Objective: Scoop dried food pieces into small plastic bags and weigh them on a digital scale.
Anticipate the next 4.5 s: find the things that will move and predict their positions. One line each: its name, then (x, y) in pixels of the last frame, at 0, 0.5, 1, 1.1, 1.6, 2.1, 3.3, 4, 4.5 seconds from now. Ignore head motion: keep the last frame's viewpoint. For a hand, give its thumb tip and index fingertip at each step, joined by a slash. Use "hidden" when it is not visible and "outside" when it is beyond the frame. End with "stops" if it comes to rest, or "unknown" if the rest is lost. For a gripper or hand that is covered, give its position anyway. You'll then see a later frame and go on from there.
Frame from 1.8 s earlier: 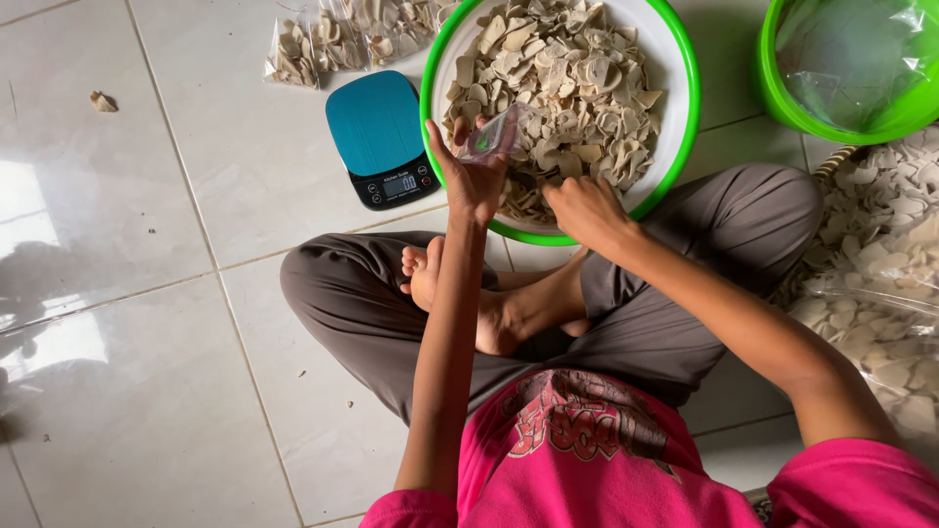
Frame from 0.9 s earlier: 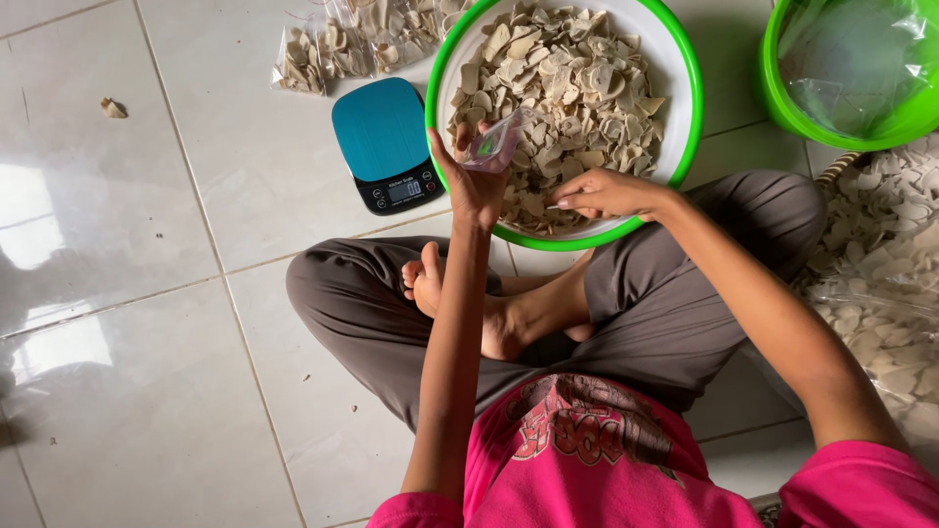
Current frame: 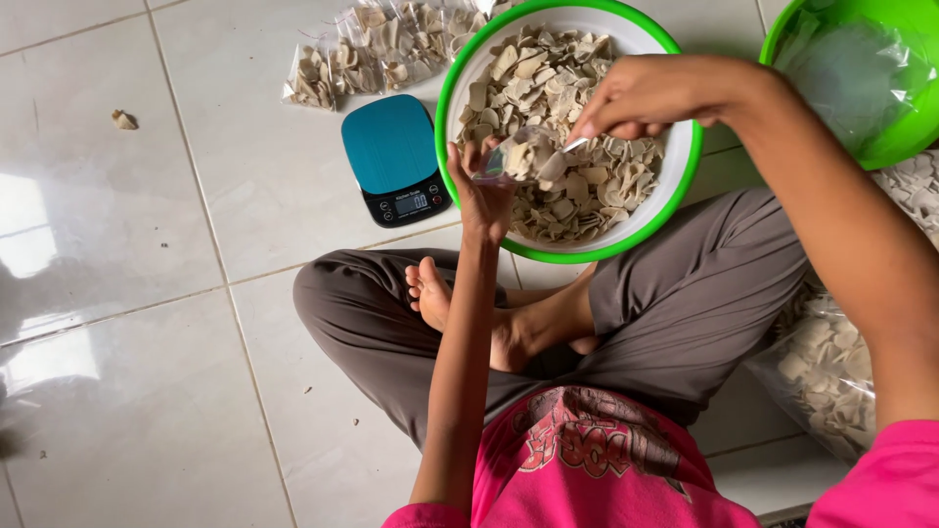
small clear plastic bag: (503, 161) (517, 135) (499, 135) (502, 123) (496, 119) (496, 131) (502, 126) (505, 117) (494, 116)
metal spoon: (560, 153) (553, 103) (582, 153) (587, 155) (576, 165) (565, 179) (562, 213) (560, 69) (595, 94)
left hand: (450, 148)/(475, 159) (487, 153)/(499, 120) (493, 140)/(495, 137) (491, 137)/(494, 137) (497, 135)/(494, 136) (498, 137)/(482, 107) (479, 133)/(477, 98) (488, 138)/(491, 117) (487, 138)/(494, 127)
right hand: (594, 136)/(586, 149) (586, 78)/(580, 96) (615, 171)/(602, 164) (609, 177)/(599, 169) (602, 183)/(593, 182) (591, 186)/(582, 185) (570, 209)/(559, 212) (600, 66)/(572, 70) (627, 118)/(611, 107)

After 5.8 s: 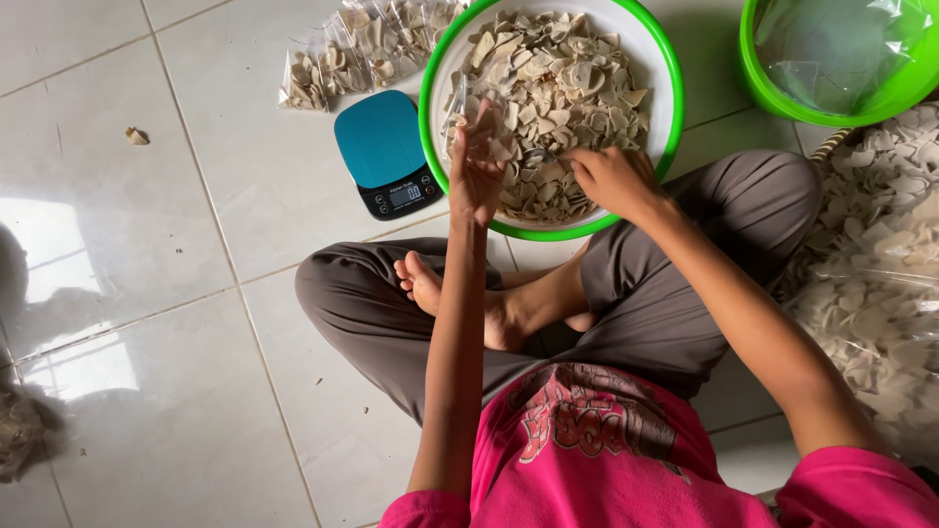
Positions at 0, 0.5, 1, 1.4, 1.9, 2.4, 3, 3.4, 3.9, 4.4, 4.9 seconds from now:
small clear plastic bag: (477, 120) (484, 115) (484, 117) (483, 118) (496, 116) (486, 115) (477, 115) (460, 118) (373, 128) (380, 137) (372, 139)
metal spoon: (552, 155) (559, 176) (560, 187) (563, 179) (575, 51) (589, 56) (569, 156) (567, 154) (565, 147) stops
left hand: (452, 117)/(478, 120) (459, 116)/(473, 163) (464, 124)/(473, 173) (452, 116)/(473, 159) (476, 133)/(479, 99) (477, 130)/(484, 111) (467, 118)/(477, 139) (480, 121)/(458, 110) (360, 119)/(360, 125) (359, 134)/(355, 131) (331, 145)/(327, 136)
right hand: (573, 164)/(565, 161) (567, 180)/(563, 180) (548, 196)/(544, 196) (574, 177)/(566, 178) (591, 47)/(578, 47) (617, 78)/(603, 73) (594, 165)/(583, 162) (597, 165)/(582, 159) (593, 160)/(580, 154) stops

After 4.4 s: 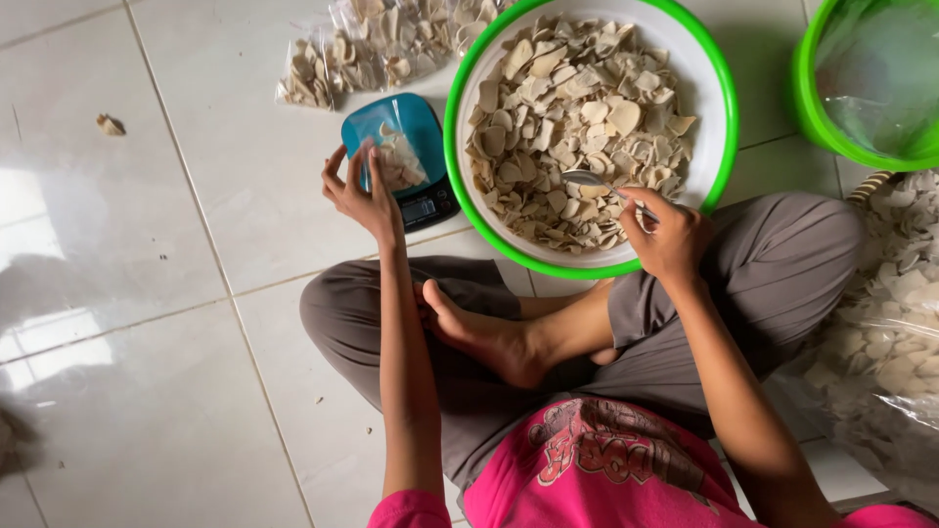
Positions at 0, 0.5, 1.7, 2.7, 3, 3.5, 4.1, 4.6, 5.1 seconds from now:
small clear plastic bag: (396, 155) (387, 157) (387, 157) (383, 160) (374, 153) (371, 151) (411, 182) (433, 209) (471, 205)
metal spoon: (602, 185) (600, 183) (597, 160) (384, 122) (452, 99) (534, 158) (519, 177) (544, 163) (551, 120)
left hand: (373, 152)/(368, 147) (341, 163)/(336, 151) (353, 159)/(348, 152) (344, 156)/(351, 156) (337, 160)/(345, 153) (351, 182)/(352, 178) (386, 213)/(388, 212) (403, 236)/(407, 231) (425, 225)/(429, 218)
right hand: (631, 203)/(617, 196) (631, 200)/(618, 192) (632, 187)/(614, 175) (407, 114)/(397, 114) (498, 115)/(476, 105) (563, 171)/(546, 160) (539, 186)/(524, 175) (580, 165)/(563, 161) (603, 111)/(573, 113)

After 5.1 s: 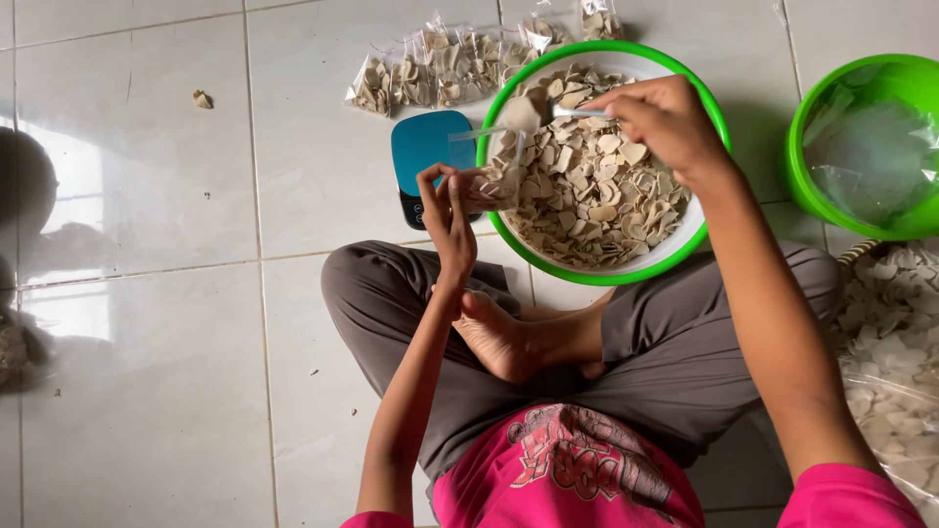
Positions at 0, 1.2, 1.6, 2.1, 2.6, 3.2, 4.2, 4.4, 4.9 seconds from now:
small clear plastic bag: (491, 169) (410, 142) (425, 144) (435, 152) (434, 153) (434, 153) (432, 150) (419, 126) (384, 85)
metal spoon: (565, 113) (598, 197) (597, 196) (597, 196) (598, 196) (597, 196) (599, 193) stops
left hand: (452, 179)/(456, 178) (383, 149)/(386, 147) (398, 149)/(400, 148) (409, 159)/(402, 161) (400, 160)/(384, 160) (406, 155)/(395, 143) (422, 132)/(416, 132) (422, 131)/(417, 132) (384, 135)/(378, 129)
right hand: (606, 109)/(583, 110) (631, 217)/(616, 204) (624, 215)/(610, 205) (625, 215)/(610, 204) (625, 214)/(610, 205) (626, 214)/(610, 204) stops

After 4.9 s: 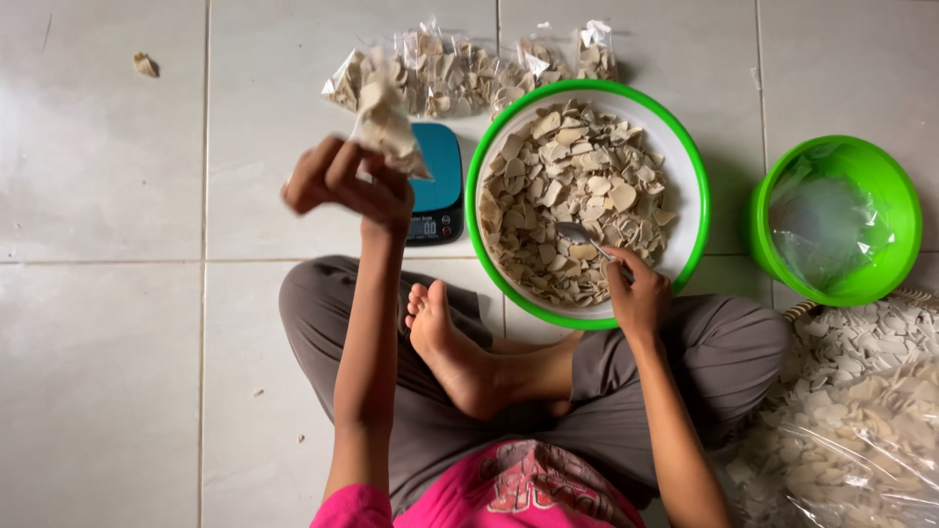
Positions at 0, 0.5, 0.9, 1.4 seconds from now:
small clear plastic bag: (386, 120) (363, 106) (361, 88) (390, 86)
left hand: (378, 175)/(369, 163) (339, 79)/(338, 78) (344, 76)/(328, 66) (420, 118)/(411, 101)
right hand: (616, 265)/(602, 253) (616, 264)/(604, 251) (616, 264)/(605, 253) (630, 269)/(623, 257)

